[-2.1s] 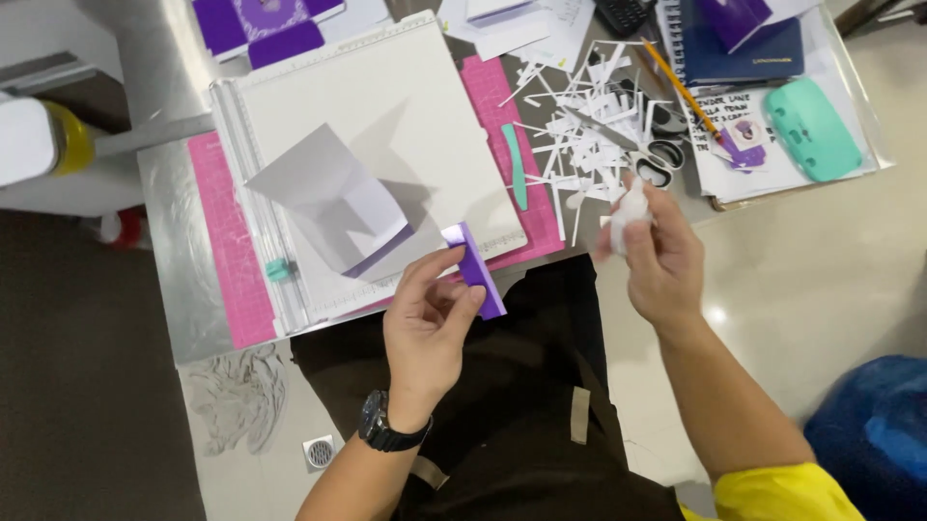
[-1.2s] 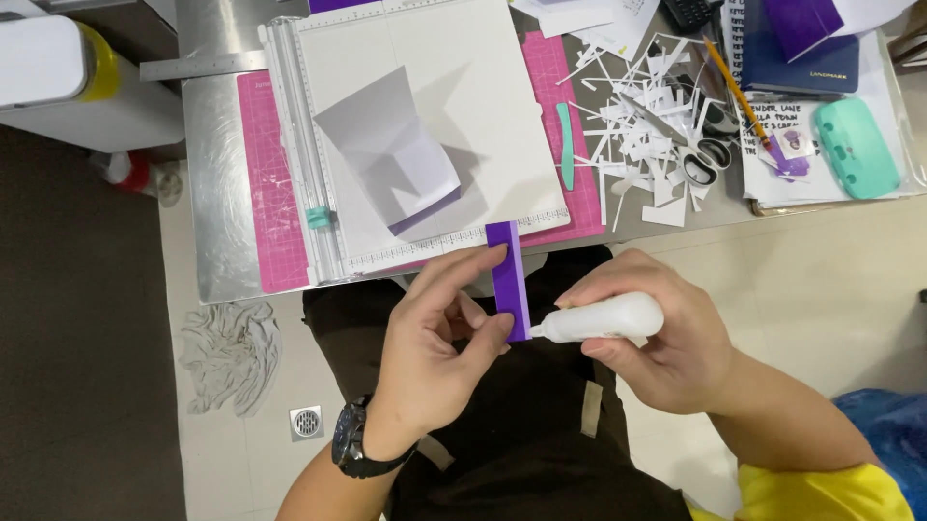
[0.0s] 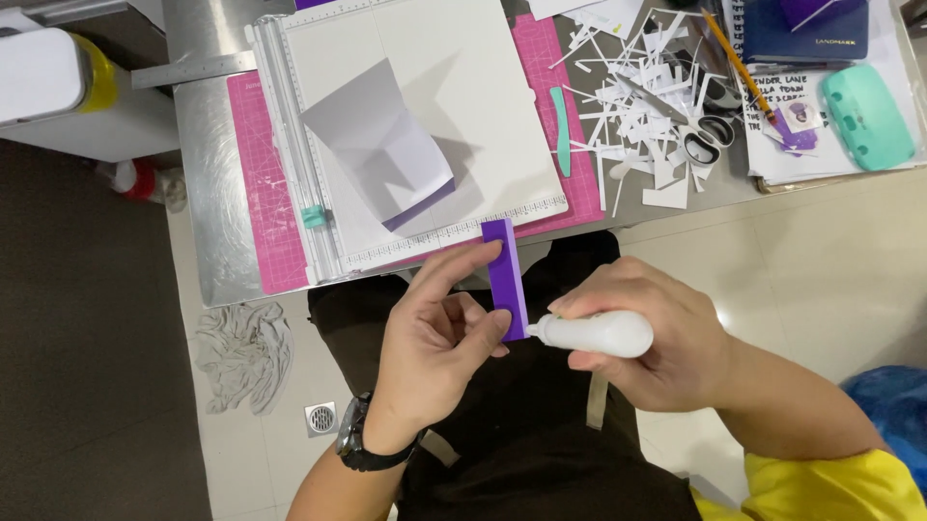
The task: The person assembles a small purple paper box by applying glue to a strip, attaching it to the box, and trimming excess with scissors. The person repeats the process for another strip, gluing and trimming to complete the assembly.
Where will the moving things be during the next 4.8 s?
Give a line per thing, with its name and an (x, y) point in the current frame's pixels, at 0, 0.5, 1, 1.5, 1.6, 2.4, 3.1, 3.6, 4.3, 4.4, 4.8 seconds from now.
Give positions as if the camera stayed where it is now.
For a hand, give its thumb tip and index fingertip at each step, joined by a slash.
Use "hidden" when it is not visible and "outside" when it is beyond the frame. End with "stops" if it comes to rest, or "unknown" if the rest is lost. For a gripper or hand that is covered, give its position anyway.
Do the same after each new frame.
folded purple paper strip: (504, 281) (507, 284) (514, 288) (514, 292) (514, 292) (516, 290) (520, 291) (526, 294) stops
white glue bottle: (592, 333) (591, 340) (597, 345) (595, 352) (594, 350) (596, 340) (599, 330) (606, 312) (615, 299) (615, 299) (618, 290)
left hand: (510, 314)/(500, 250) (509, 317)/(503, 252) (513, 325)/(506, 257) (515, 329)/(508, 260) (513, 328)/(509, 260) (514, 325)/(509, 261) (519, 326)/(515, 261) (524, 328)/(520, 265) (528, 332)/(527, 271) stops
right hand: (572, 359)/(572, 310) (571, 365)/(569, 314) (572, 374)/(576, 318) (567, 382)/(568, 325) (568, 380)/(567, 322) (570, 371)/(567, 312) (569, 359)/(570, 303) (576, 344)/(578, 284) (584, 334)/(588, 273) (585, 331)/(587, 272) (589, 322)/(590, 268)

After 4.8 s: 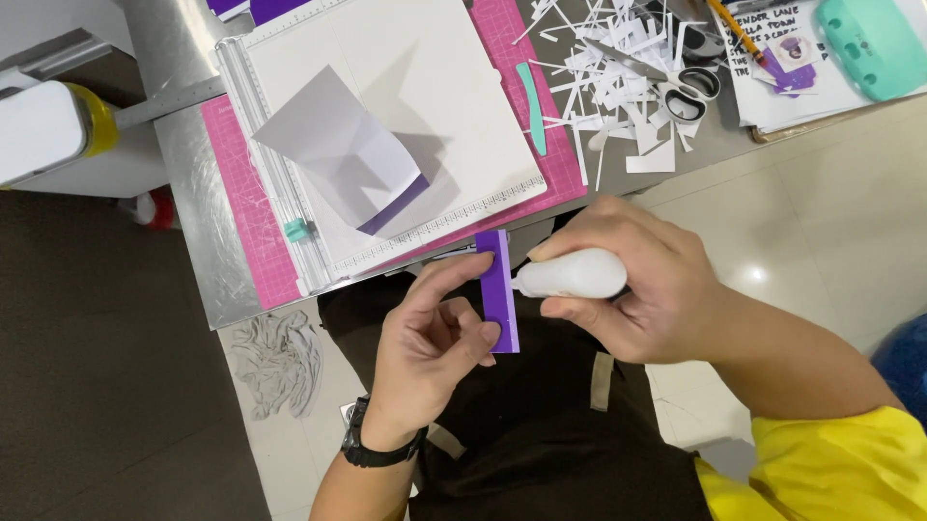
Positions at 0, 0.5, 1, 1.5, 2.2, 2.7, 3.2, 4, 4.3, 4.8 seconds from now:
folded purple paper strip: (497, 291) (499, 287) (503, 288) (507, 289) (510, 292) (467, 292) (462, 294) (451, 292) (454, 293) (449, 298)
white glue bottle: (571, 275) (577, 257) (573, 238) (571, 234) (641, 168) (773, 129) (742, 118) stops
left hand: (498, 325)/(490, 264) (500, 321)/(492, 261) (505, 322)/(497, 262) (506, 321)/(501, 263) (508, 321)/(505, 266) (467, 319)/(459, 267) (462, 321)/(455, 271) (453, 317)/(443, 278) stops
right hand: (544, 312)/(541, 255) (548, 289)/(552, 234) (544, 269)/(553, 215) (542, 267)/(551, 213) (625, 183)/(642, 156) (776, 137)/(789, 110) (732, 123)/(771, 116) (660, 189)/(673, 179) (645, 183)/(658, 173) (669, 130)/(676, 121)

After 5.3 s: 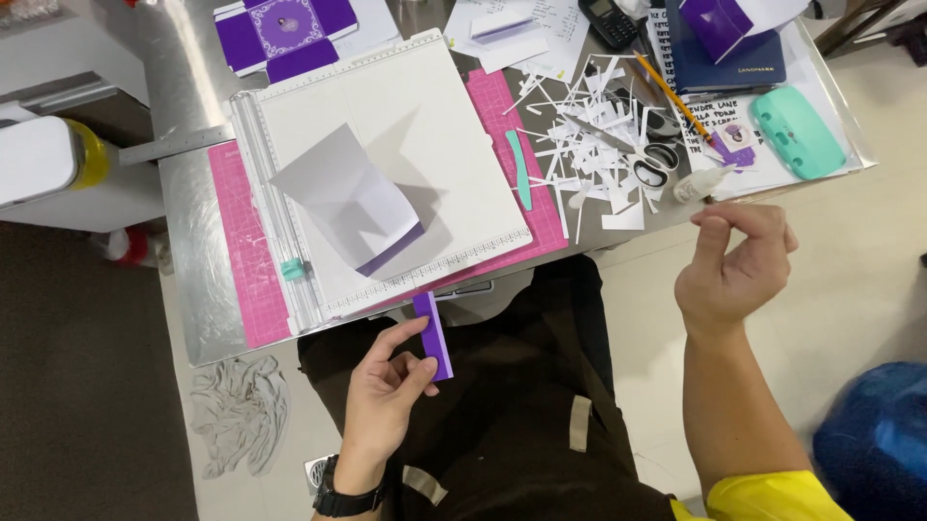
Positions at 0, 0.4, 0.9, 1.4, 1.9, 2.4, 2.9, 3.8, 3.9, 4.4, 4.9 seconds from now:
folded purple paper strip: (432, 336) (435, 339) (435, 343) (442, 337) (447, 332) (450, 332) (451, 335) stops
left hand: (436, 361)/(429, 321) (437, 367)/(430, 326) (436, 368)/(432, 328) (444, 361)/(438, 322) (447, 356)/(442, 316) (451, 353)/(445, 315) (451, 357)/(447, 319) (451, 365)/(446, 325) stops
right hand: (722, 211)/(704, 219) (689, 233)/(667, 240) (670, 239)/(652, 252) (651, 242)/(641, 255) (593, 259)/(589, 266) (574, 267)/(575, 269) (572, 272)/(571, 274) (558, 284)/(559, 284) (558, 284)/(558, 284) (554, 285)/(554, 285) (550, 287)/(549, 287)

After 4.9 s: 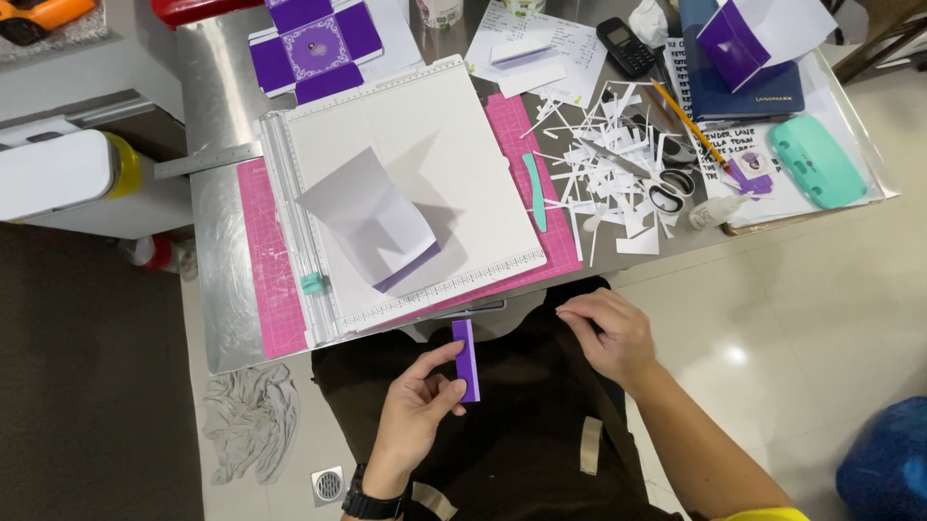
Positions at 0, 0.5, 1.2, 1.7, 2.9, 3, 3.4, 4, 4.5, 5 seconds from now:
right hand: (563, 311)/(561, 312) (560, 315)/(559, 316) (557, 320)/(555, 320) (554, 322)/(553, 322) (549, 328)/(548, 327) stops

